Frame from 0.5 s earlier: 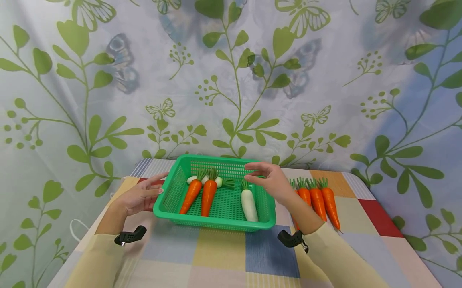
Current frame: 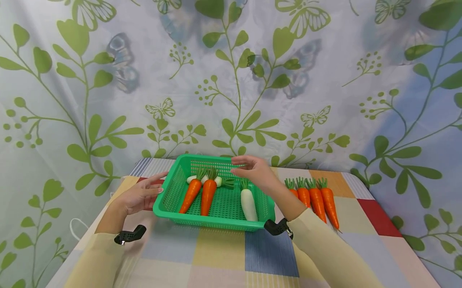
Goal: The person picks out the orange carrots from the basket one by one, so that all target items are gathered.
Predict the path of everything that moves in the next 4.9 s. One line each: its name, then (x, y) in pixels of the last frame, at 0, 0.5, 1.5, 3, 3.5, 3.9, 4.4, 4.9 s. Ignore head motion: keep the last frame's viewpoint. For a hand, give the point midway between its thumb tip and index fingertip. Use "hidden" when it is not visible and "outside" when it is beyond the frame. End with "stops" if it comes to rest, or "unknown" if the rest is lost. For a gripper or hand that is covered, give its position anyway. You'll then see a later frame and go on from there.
orange carrot: (207, 195) (207, 195) (207, 195) (206, 194) (206, 195) (208, 194) (208, 191) (212, 186)
right hand: (236, 167) (225, 167) (214, 177) (210, 184) (209, 184) (210, 184) (210, 180) (213, 173)

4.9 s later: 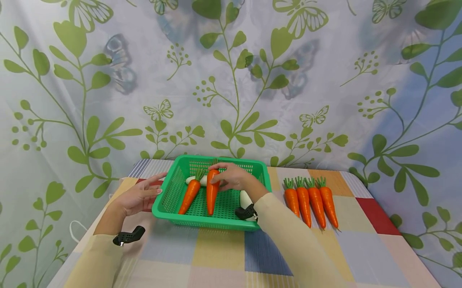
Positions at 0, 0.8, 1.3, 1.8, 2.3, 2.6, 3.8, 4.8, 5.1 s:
orange carrot: (212, 190) (220, 182) (227, 181) (234, 181) (249, 182) (259, 183) (307, 198) (338, 204) (343, 205)
right hand: (213, 176) (224, 168) (231, 166) (240, 165) (256, 165) (267, 167) (317, 180) (350, 189) (354, 190)

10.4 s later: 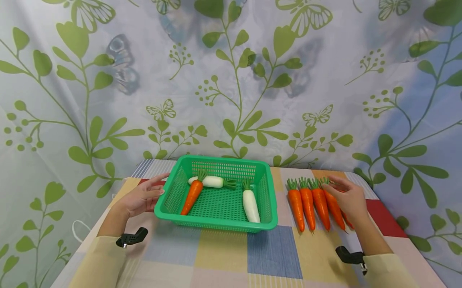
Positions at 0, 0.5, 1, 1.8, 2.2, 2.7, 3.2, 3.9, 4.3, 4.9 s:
right hand: (331, 181) (312, 179) (284, 177) (245, 178) (231, 176) (218, 175) (211, 176) (203, 178) (202, 181) (198, 185)

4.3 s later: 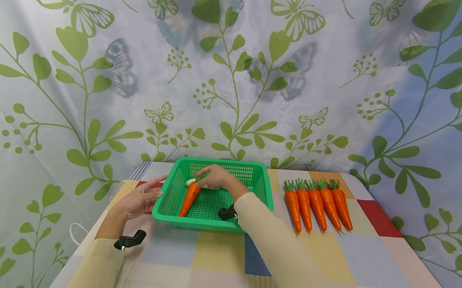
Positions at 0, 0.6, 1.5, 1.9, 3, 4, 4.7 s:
orange carrot: (191, 198) (190, 197) (190, 197) (191, 196) (198, 192) (212, 181) (225, 180)
right hand: (199, 182) (196, 186) (194, 188) (195, 187) (200, 178) (214, 166) (229, 164)

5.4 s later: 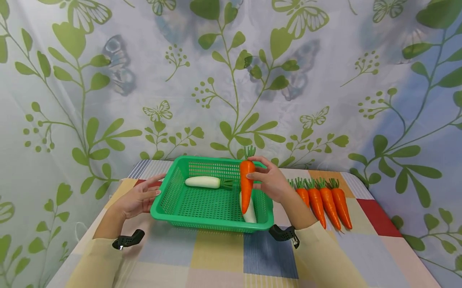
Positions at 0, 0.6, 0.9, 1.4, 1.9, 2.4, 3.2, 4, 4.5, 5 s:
orange carrot: (246, 184) (266, 187) (273, 191) (286, 196) (298, 203) (317, 206) (345, 206) (358, 209) stops
right hand: (252, 167) (273, 170) (281, 173) (294, 178) (308, 186) (329, 190) (356, 191) (365, 192) (364, 195) (360, 194)

